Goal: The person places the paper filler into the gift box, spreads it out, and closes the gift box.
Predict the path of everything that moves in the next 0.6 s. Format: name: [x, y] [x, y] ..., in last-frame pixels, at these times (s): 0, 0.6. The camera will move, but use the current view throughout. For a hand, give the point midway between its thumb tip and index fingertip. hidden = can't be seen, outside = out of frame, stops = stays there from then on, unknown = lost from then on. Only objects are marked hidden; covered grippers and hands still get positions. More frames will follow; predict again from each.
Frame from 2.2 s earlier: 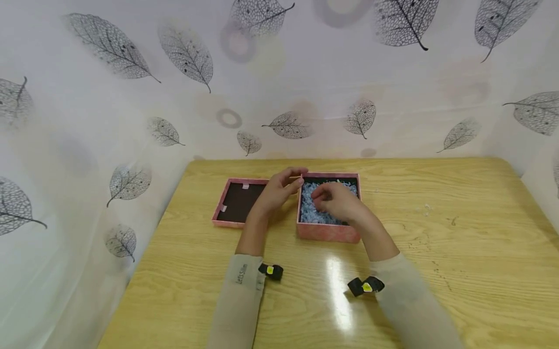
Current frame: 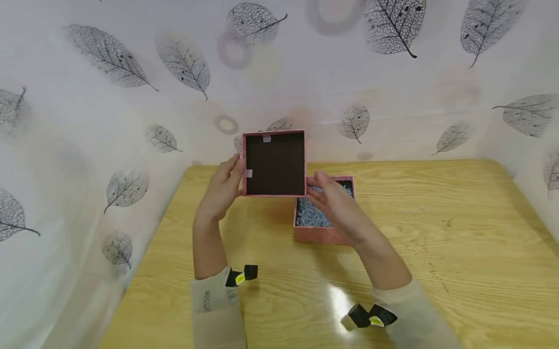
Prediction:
pink gift box lid: [274, 164] [333, 168]
left hand: [241, 156] [281, 159]
right hand: [314, 173] [367, 154]

